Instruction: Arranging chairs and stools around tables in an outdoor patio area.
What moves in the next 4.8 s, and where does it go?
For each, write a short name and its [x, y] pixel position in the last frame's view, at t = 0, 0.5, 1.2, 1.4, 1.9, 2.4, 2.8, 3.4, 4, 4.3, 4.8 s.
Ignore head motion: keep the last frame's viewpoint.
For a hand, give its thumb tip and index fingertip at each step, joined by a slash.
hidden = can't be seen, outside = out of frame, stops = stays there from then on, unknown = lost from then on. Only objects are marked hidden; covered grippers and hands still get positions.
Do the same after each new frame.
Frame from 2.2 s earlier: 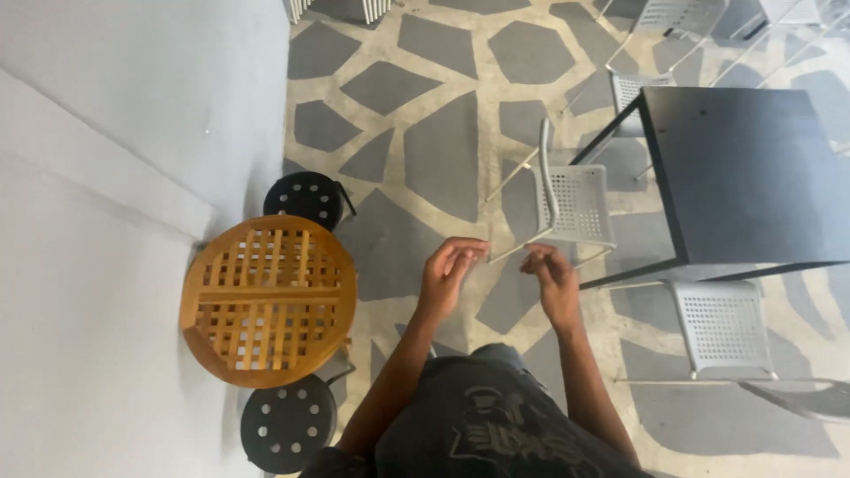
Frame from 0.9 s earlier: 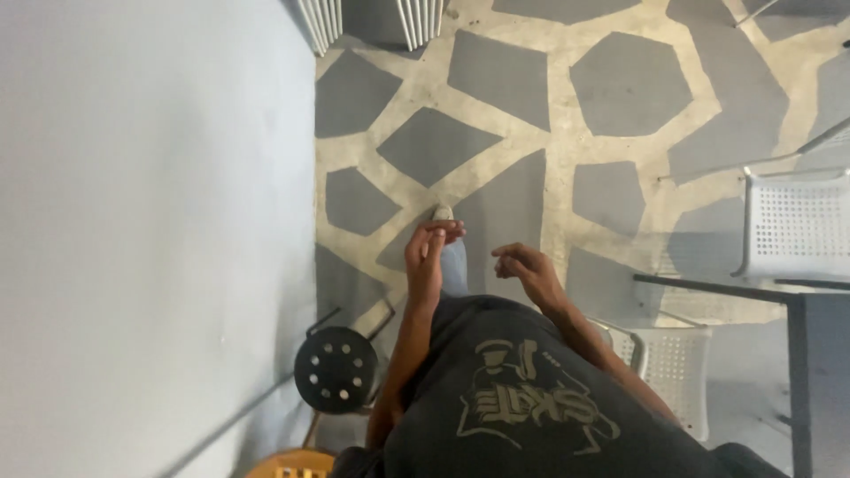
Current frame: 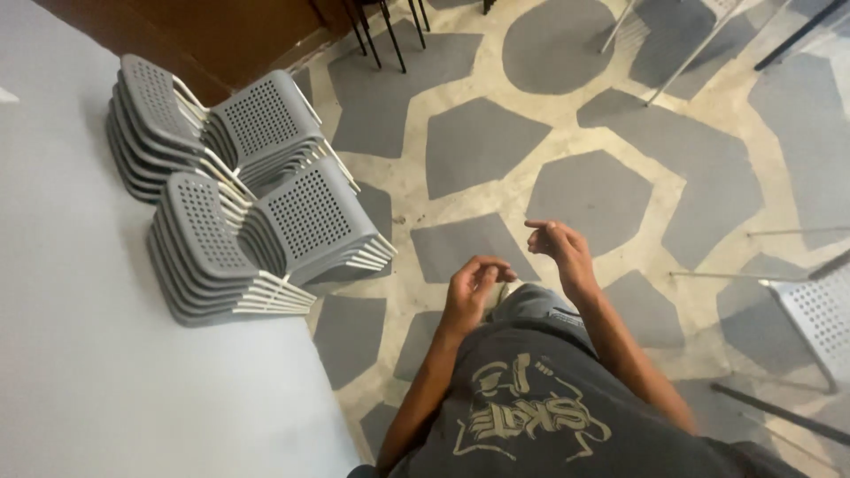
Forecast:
left hand: [493, 267]/[504, 265] [400, 70]/[409, 67] outside outside outside outside outside outside outside outside outside
right hand: [551, 224]/[531, 224] [473, 56]/[471, 72] outside outside outside outside outside outside outside outside outside

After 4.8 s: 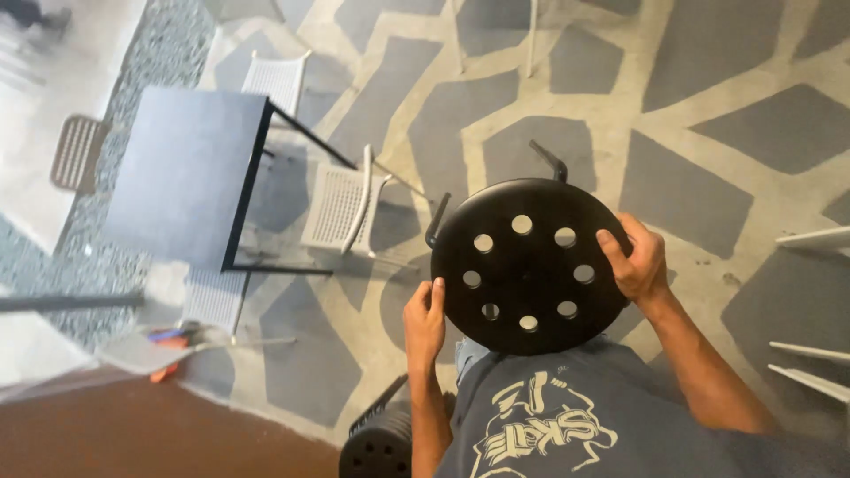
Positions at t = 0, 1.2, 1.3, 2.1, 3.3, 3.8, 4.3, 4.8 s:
black round stool with holes: [529, 268] [752, 12] outside outside outside outside outside outside
left hand: [438, 283]/[444, 301] outside outside outside outside outside outside outside
right hand: [600, 230]/[609, 240] outside outside outside outside outside outside outside

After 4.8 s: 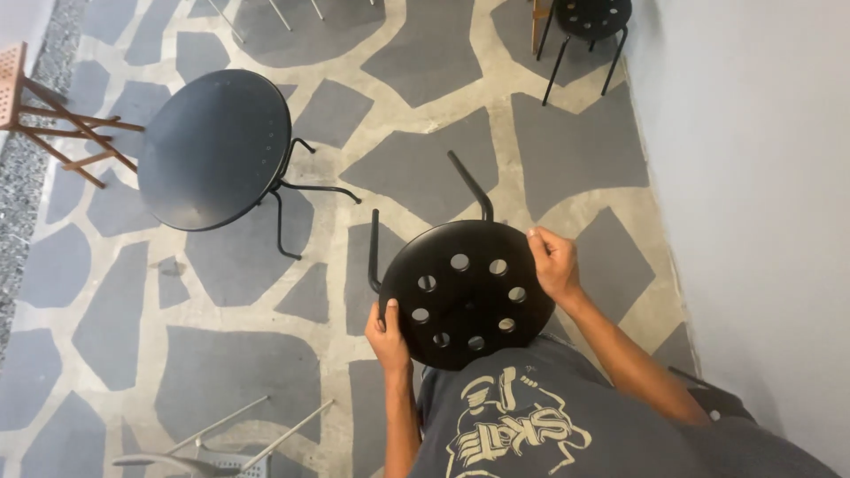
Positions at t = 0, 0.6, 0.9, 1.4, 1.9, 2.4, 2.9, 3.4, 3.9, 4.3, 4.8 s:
black round stool with holes: [466, 295] [440, 78] [441, 24] outside outside outside outside outside outside outside outside
left hand: [392, 294]/[398, 315] [381, 58]/[378, 74] outside/[382, 1] outside outside outside outside outside outside outside outside
right hand: [532, 231]/[537, 259] [517, 39]/[512, 65] [517, 6]/[505, 29] outside outside outside outside outside outside outside outside

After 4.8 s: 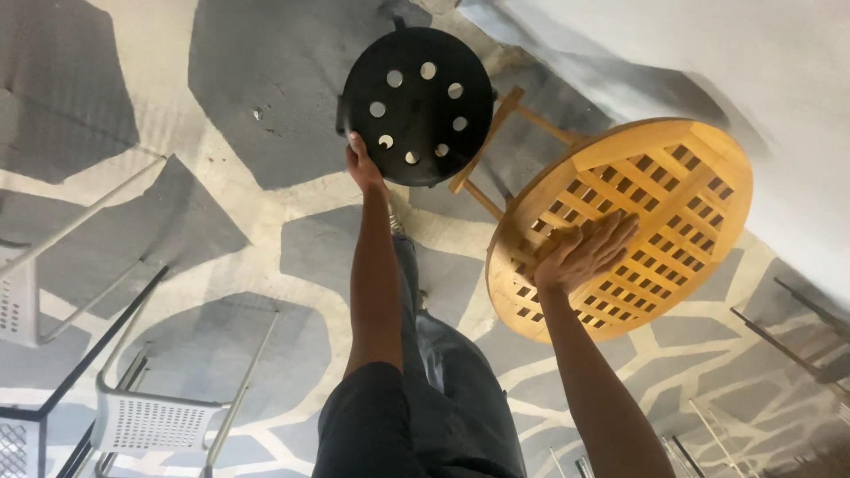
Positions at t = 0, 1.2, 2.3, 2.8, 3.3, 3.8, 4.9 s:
left hand: [352, 130]/[360, 133] [406, 132]/[365, 78] [399, 312]/[403, 293] [475, 431]/[483, 413] outside outside outside
right hand: [580, 229]/[622, 211] [588, 229]/[631, 211] [571, 231]/[627, 212] [472, 411]/[474, 394] outside outside outside

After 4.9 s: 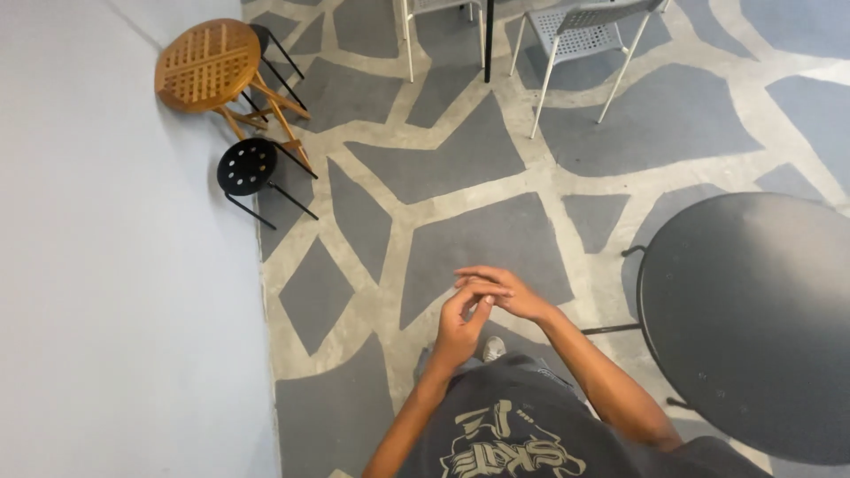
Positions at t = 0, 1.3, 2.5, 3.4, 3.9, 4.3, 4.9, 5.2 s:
left hand: [497, 294]/[508, 289] outside outside outside outside outside outside outside
right hand: [471, 300]/[453, 272] outside/[290, 2] outside outside outside outside outside outside

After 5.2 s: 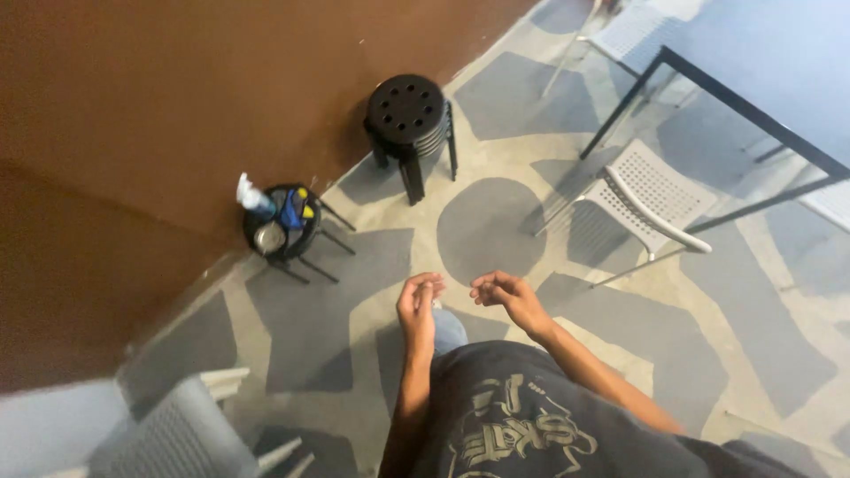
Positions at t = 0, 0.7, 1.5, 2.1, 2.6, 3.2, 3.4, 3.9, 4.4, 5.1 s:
black round stool with holes: [405, 108] [405, 108] [405, 108] [407, 111] [404, 95] outside [417, 1] [475, 236] [551, 454] outside
left hand: [429, 283]/[434, 275] [379, 80]/[386, 77] [388, 79]/[390, 78] [382, 81]/[377, 79] [377, 74]/[376, 82] outside outside [521, 155]/[524, 172] [639, 413]/[623, 403] outside
right hand: [486, 285]/[473, 285] [474, 86]/[470, 90] [447, 124]/[451, 131] [433, 117]/[445, 129] [439, 84]/[447, 96] outside outside [461, 333]/[481, 326] outside outside

